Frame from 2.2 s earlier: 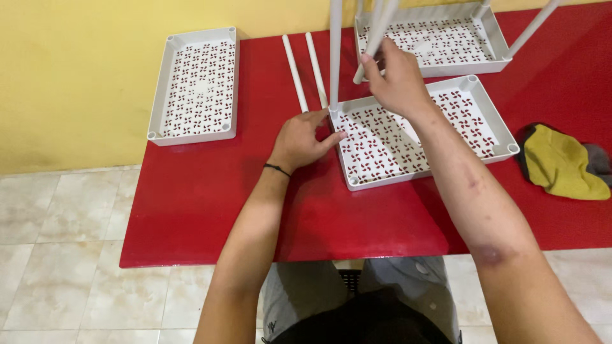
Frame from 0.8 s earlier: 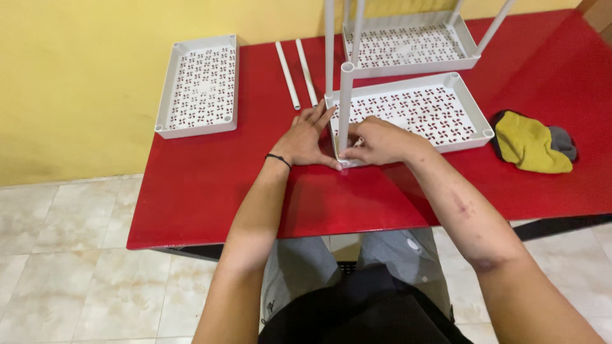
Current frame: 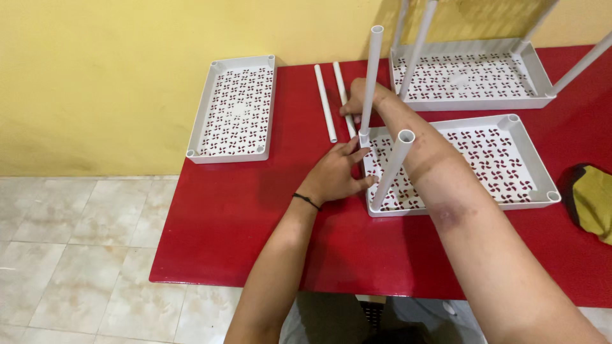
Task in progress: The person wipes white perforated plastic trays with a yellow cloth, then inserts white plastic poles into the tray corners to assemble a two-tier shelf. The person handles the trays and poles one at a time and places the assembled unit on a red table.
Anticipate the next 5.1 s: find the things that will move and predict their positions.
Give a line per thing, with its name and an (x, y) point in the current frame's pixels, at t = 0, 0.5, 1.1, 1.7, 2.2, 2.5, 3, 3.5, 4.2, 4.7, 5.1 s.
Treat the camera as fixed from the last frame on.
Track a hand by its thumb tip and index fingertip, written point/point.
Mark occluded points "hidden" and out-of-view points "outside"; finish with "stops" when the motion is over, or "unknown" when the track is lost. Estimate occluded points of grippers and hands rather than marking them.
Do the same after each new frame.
white perforated tray with poles: (459, 164) (465, 187) (434, 173) (440, 175) (448, 177) (448, 177) (448, 177) (448, 177) (435, 170) stops
white plastic pole: (344, 99) (487, 44) outside (572, 74) (567, 81) stops
white plastic pole: (325, 103) (325, 103) (325, 103) (325, 103) (325, 103) (325, 103) (327, 92) (396, 25) outside outside (599, 157)
left hand: (374, 184)/(367, 150) (331, 141)/(333, 139) (501, 201)/(508, 130) (502, 202)/(501, 130) (473, 238)/(481, 200) (338, 171)/(323, 179) (337, 126)/(325, 132) (326, 135)/(307, 119) (514, 216)/(541, 188) (504, 212)/(522, 194) (508, 212)/(520, 193)
right hand: (343, 113)/(357, 117) (464, 61)/(476, 47) (551, 112)/(555, 108) (526, 110)/(541, 97) (521, 140)/(544, 139) (407, 128)/(412, 128) (323, 110)/(334, 116) (409, 9)/(401, 1) (591, 193)/(592, 183) (575, 195)/(582, 186) (562, 194)/(571, 183)

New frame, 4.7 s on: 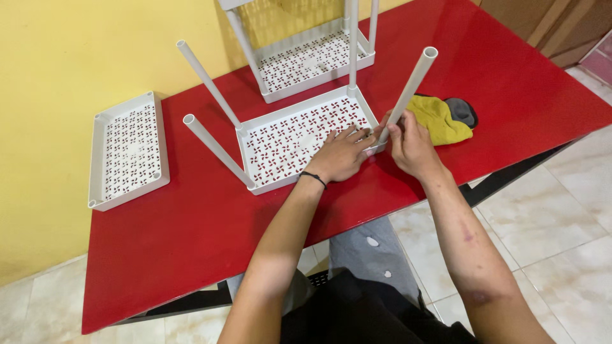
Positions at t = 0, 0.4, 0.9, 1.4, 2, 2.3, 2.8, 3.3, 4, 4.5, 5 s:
white perforated tray with poles: (306, 140) (307, 139) (309, 151) (248, 169) (212, 137) (222, 117) stops
white perforated tray: (129, 150) (129, 150) (129, 150) (129, 150) (129, 150) (129, 150) (129, 150) (131, 146) (157, 207) (282, 181) (310, 166)
white plastic pole: (220, 152) (220, 152) (220, 152) (185, 209) (229, 127) (242, 99) stops
white plastic pole: (353, 43) (353, 43) (353, 43) (236, 57) (135, 59) (156, 53) (162, 50) stops
white plastic pole: (406, 95) (393, 90) (393, 100) (305, 80) (207, 42) (222, 37) (227, 31) stops
left hand: (366, 155)/(375, 137) (369, 154)/(375, 137) (352, 183)/(344, 164) (230, 258)/(201, 218) (248, 177)/(240, 164) (260, 151)/(252, 140) (194, 150)/(188, 161) (111, 193)/(95, 193) (161, 250)/(164, 243) (222, 221)/(203, 188) (344, 168)/(326, 132)
right hand: (389, 123)/(391, 115) (385, 125)/(387, 115) (381, 147)/(385, 137) (311, 130)/(313, 125) (269, 139)/(246, 121) (269, 143)/(257, 123) (257, 170)/(259, 166) (158, 200)/(147, 171) (196, 218)/(219, 181) (325, 140)/(325, 128) (430, 107)/(446, 104)

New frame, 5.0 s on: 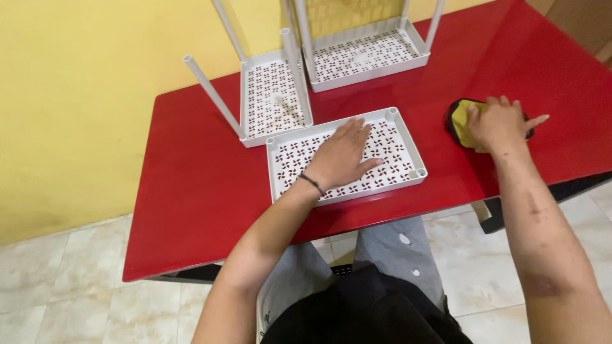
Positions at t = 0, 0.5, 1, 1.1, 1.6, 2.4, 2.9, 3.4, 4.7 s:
white perforated tray: (344, 158) (326, 163) (336, 167) (343, 165) (398, 163) (399, 157) (398, 158) (393, 158) (399, 141)
yellow and gray cloth: (473, 124) (459, 124) (366, 117) (353, 131) (347, 143) (347, 138) (346, 141) (359, 132) (359, 126)
left hand: (382, 161)/(366, 124) (452, 149)/(455, 119) (271, 156)/(251, 150) (285, 156)/(269, 137) (319, 156)/(317, 145) (316, 152)/(310, 150) (316, 151)/(310, 154) (315, 147)/(312, 138) (322, 142)/(321, 129)
right hand: (473, 109)/(490, 108) (467, 120)/(466, 114) (366, 117)/(361, 108) (352, 128)/(352, 115) (329, 164)/(317, 143) (328, 158)/(319, 132) (341, 164)/(315, 139) (335, 148)/(332, 121) (344, 149)/(329, 123)

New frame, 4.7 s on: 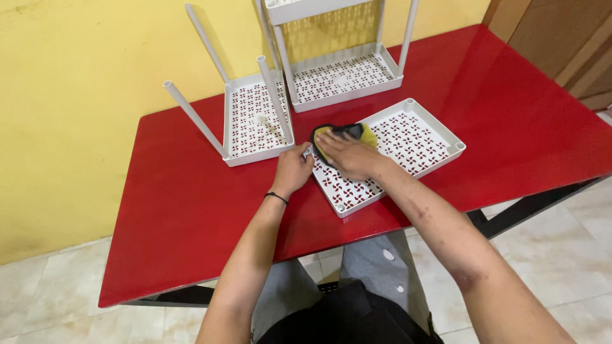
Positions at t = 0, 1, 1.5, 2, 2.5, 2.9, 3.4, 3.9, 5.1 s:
white perforated tray: (384, 156) (383, 161) (381, 162) (381, 159) (382, 161) (378, 160) (375, 157) (378, 169) (386, 193)
yellow and gray cloth: (344, 141) (385, 126) (387, 128) (378, 130) (365, 134) (391, 123) (373, 128) (399, 126) (371, 132)
left hand: (310, 156)/(310, 144) (311, 156)/(312, 148) (311, 156)/(311, 146) (310, 154)/(310, 145) (311, 156)/(312, 146) (310, 156)/(310, 147) (307, 157)/(309, 148) (307, 164)/(305, 159) (352, 167)/(337, 140)
right hand: (331, 162)/(317, 138) (358, 140)/(357, 118) (363, 141)/(357, 116) (359, 147)/(352, 116) (345, 149)/(344, 123) (362, 131)/(371, 104) (348, 141)/(350, 116) (368, 138)/(377, 116) (360, 136)/(356, 126)

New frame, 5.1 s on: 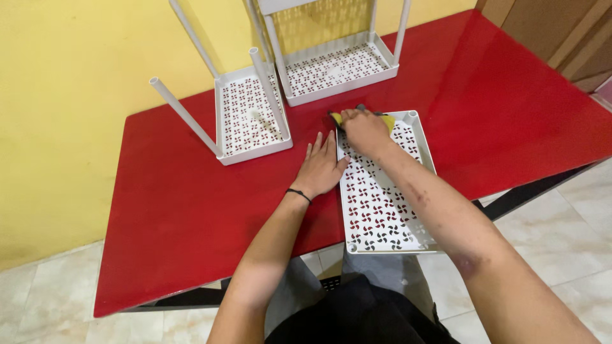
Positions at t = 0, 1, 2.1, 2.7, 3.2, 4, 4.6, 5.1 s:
white perforated tray: (384, 184) (381, 191) (373, 192) (374, 193) (374, 190) (371, 182) (359, 172) (359, 171)
yellow and gray cloth: (365, 121) (361, 128) (367, 133) (375, 135) (377, 132) (409, 110) (406, 101) (411, 113)
left hand: (348, 159)/(330, 132) (349, 186)/(321, 125) (342, 175)/(315, 126) (341, 166)/(319, 125) (332, 156)/(317, 125) (370, 185)/(354, 130) (368, 185)/(351, 123) (365, 187)/(352, 122)
right hand: (354, 126)/(350, 115) (356, 154)/(330, 123) (360, 136)/(353, 112) (363, 131)/(364, 120) (381, 125)/(379, 125) (377, 128)/(362, 111) (375, 116)/(368, 98) (371, 129)/(370, 92)

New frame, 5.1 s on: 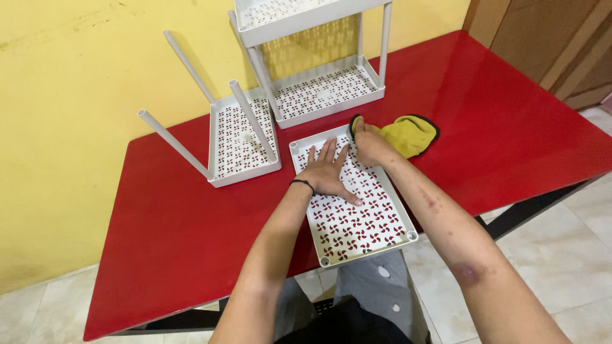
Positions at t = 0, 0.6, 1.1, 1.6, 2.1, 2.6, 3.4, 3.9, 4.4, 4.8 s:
yellow and gray cloth: (402, 136) (403, 139) (401, 140) (394, 135) (400, 148) (403, 152) (397, 143) (416, 170) (406, 159) (417, 176)
right hand: (364, 151)/(362, 116) (364, 153)/(363, 121) (363, 152)/(360, 117) (357, 147)/(357, 114) (360, 153)/(363, 123) (365, 162)/(365, 129) (361, 154)/(358, 119) (377, 182)/(375, 151) (371, 176)/(370, 141) (373, 181)/(370, 146)

